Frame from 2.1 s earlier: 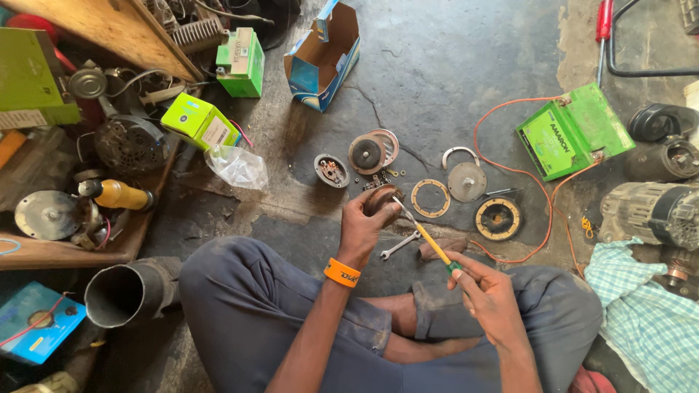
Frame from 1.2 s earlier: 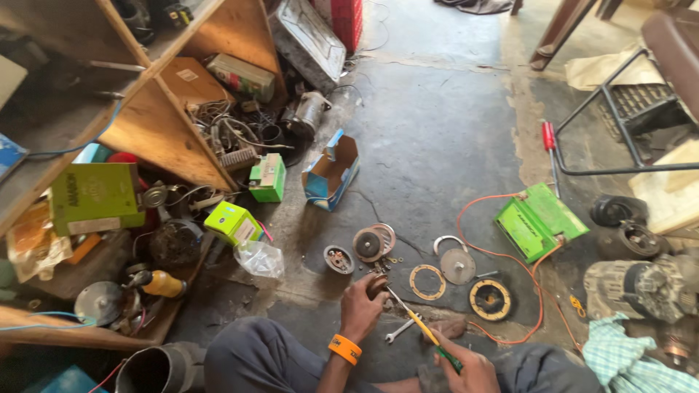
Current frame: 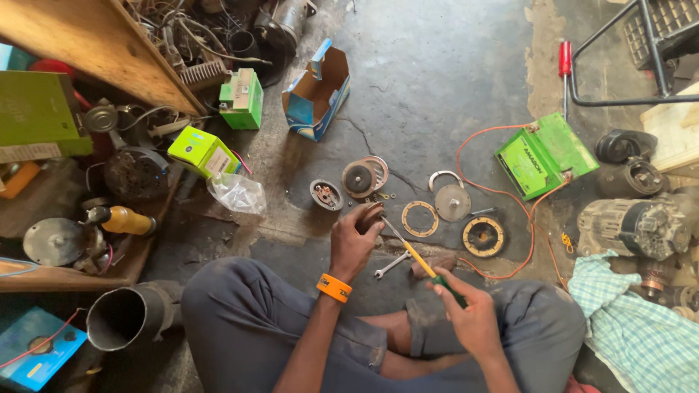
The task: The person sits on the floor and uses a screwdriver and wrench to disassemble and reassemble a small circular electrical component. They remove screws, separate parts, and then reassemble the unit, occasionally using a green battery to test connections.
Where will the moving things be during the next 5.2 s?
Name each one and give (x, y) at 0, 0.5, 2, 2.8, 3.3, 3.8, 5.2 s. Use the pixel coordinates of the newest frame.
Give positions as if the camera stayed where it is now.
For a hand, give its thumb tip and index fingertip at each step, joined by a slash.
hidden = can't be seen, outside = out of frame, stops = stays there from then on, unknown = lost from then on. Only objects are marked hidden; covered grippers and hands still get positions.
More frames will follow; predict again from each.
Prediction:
right hand: (439, 292)/(438, 271) (450, 287)/(437, 279) (434, 296)/(435, 272) (455, 278)/(437, 274) (456, 285)/(435, 285) (462, 278)/(444, 282) (452, 282)/(440, 276)

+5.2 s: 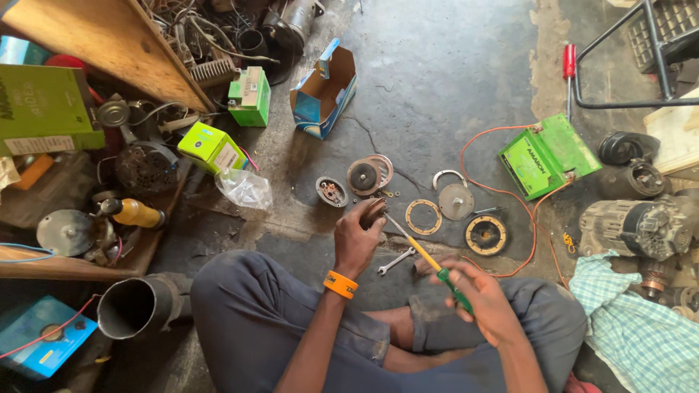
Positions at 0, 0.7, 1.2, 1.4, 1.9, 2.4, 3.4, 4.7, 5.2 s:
green and yellow screwdriver: (430, 261) (432, 262) (431, 259) (429, 257) (427, 258) (429, 259) (441, 275) (423, 236) (419, 237)
rusty round housing with coil: (371, 213) (372, 215) (372, 215) (369, 214) (369, 215) (368, 218) (397, 217) (410, 244) (407, 246)
left hand: (384, 219)/(377, 198) (385, 219)/(378, 198) (383, 222)/(374, 201) (381, 222)/(374, 202) (381, 222)/(374, 203) (381, 223)/(375, 204) (400, 233)/(395, 201) (406, 247)/(409, 234) (411, 253)/(407, 233)
right hand: (456, 280)/(444, 273) (453, 273)/(440, 274) (459, 271)/(447, 273) (450, 281)/(450, 269) (448, 280)/(448, 265) (447, 283)/(450, 266) (450, 306)/(448, 281) (427, 254)/(417, 235) (424, 256)/(414, 237)

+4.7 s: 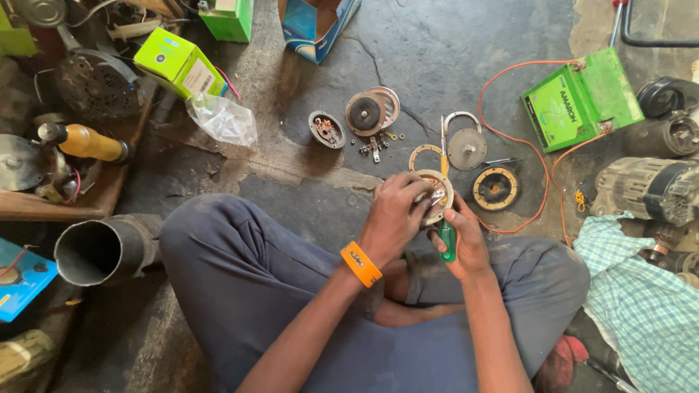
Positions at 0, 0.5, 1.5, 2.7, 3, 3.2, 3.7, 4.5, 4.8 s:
green and yellow screwdriver: (444, 188) (441, 189) (450, 192) (459, 209) (457, 207) (456, 205) (459, 206) (437, 203) (430, 205)
rusty round housing with coil: (430, 198) (427, 200) (431, 191) (403, 194) (384, 190) (379, 191) (375, 194) (370, 168) (366, 166)
small metal contact strip: (435, 196) (428, 202) (369, 155) (376, 150) stops
left hand: (426, 202)/(431, 186) (432, 209)/(429, 186) (368, 174)/(370, 169) (404, 180)/(417, 180) (390, 175)/(393, 178) (385, 176)/(387, 181) (376, 169)/(378, 181) (389, 175)/(383, 157) (381, 170)/(377, 161)
right hand: (449, 210)/(437, 187) (445, 212)/(433, 188) (455, 204)/(442, 184) (459, 218)/(449, 200) (457, 217)/(447, 201) (457, 217)/(447, 201) (461, 216)/(450, 201) (442, 234)/(444, 203) (442, 233)/(445, 210)

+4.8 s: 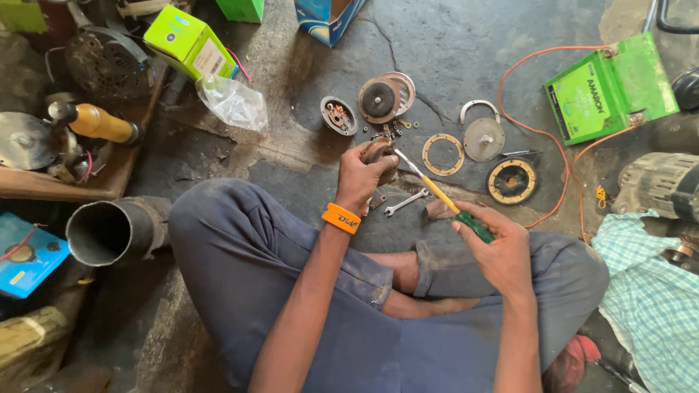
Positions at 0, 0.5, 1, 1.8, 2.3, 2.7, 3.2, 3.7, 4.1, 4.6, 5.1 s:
green and yellow screwdriver: (443, 198) (446, 201) (446, 201) (445, 212) (489, 198) (475, 189) (482, 187) stops
rusty round housing with coil: (379, 156) (382, 156) (383, 157) (389, 161) (394, 171) (407, 182) (398, 149) (427, 147) (435, 146) (440, 142) (454, 154)
left hand: (394, 161)/(391, 151) (398, 166)/(395, 150) (399, 164)/(395, 153) (398, 169)/(396, 147) (403, 161)/(404, 154) (400, 156)/(412, 159) (414, 157)/(409, 138) (422, 172)/(429, 170) (433, 168)/(432, 170) (426, 170)/(437, 161) (430, 168)/(436, 160)
right hand: (455, 227)/(459, 204) (457, 229)/(461, 206) (458, 228)/(461, 207) (462, 231)/(452, 215) (508, 210)/(487, 199) (488, 211)/(476, 198) (494, 211)/(482, 199) stops

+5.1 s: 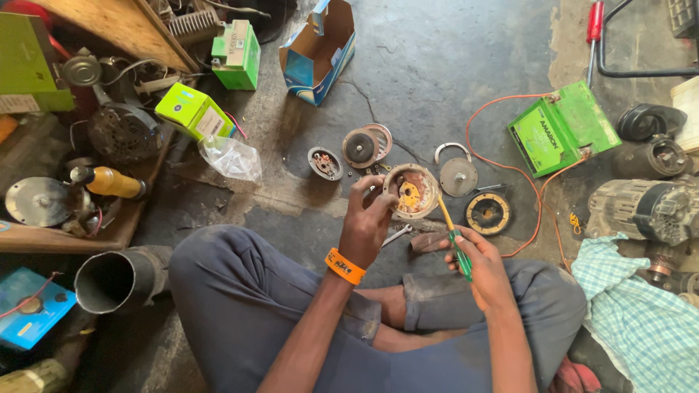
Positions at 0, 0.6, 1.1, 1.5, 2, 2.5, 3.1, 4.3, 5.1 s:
green and yellow screwdriver: (448, 221) (450, 226) (450, 225) (452, 233) (452, 240) (455, 214) (453, 216) (430, 203) (431, 213)
rusty round housing with coil: (411, 191) (413, 193) (418, 197) (429, 211) (432, 216) (434, 230) (430, 232) (346, 187) (366, 193)
small silver wrench: (395, 235) (395, 235) (395, 235) (395, 235) (395, 235) (395, 235) (395, 235) (395, 235) (376, 242)
left hand: (392, 205)/(395, 197) (395, 209)/(395, 200) (403, 210)/(397, 203) (415, 224)/(414, 211) (410, 227)/(410, 222) (422, 254)/(432, 234) (429, 258)/(441, 239) (340, 184)/(340, 164) (343, 179)/(358, 168)
right hand: (459, 239)/(448, 228) (458, 238)/(447, 230) (459, 237)/(448, 230) (458, 238)/(448, 229) (458, 236)/(447, 230) (464, 235)/(455, 219) (460, 234)/(452, 222) (415, 231)/(422, 215) (389, 252)/(387, 245)

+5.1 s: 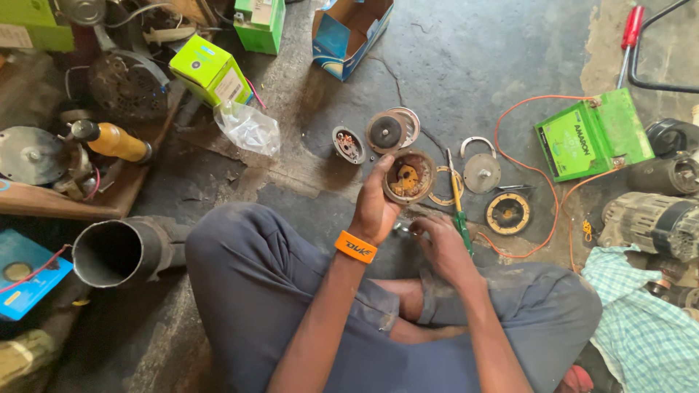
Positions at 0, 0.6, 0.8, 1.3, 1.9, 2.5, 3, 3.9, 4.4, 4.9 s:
rusty round housing with coil: (408, 176) (419, 180) (423, 184) (427, 188) (439, 197) (434, 202) (430, 199) (431, 197) (438, 214) (434, 214)
small silver wrench: (406, 227) (415, 222) (414, 222) (417, 222) (430, 219) (423, 226) (425, 224) (427, 226) (442, 225) (436, 237)
left hand: (387, 159)/(403, 149) (407, 165)/(412, 164) (412, 167)/(419, 167) (422, 173)/(423, 177) (434, 196)/(427, 191) (429, 194)/(427, 195) (427, 188)/(427, 189) (426, 190)/(437, 185) (436, 189)/(449, 202) (423, 189)/(448, 202)
right hand: (417, 238)/(415, 231) (425, 218)/(414, 215) (427, 216)/(416, 214) (433, 217)/(422, 213) (440, 221)/(434, 215) (435, 220)/(426, 216) (434, 221)/(422, 213) (436, 218)/(424, 221) (451, 224)/(437, 232) (445, 233)/(432, 232)

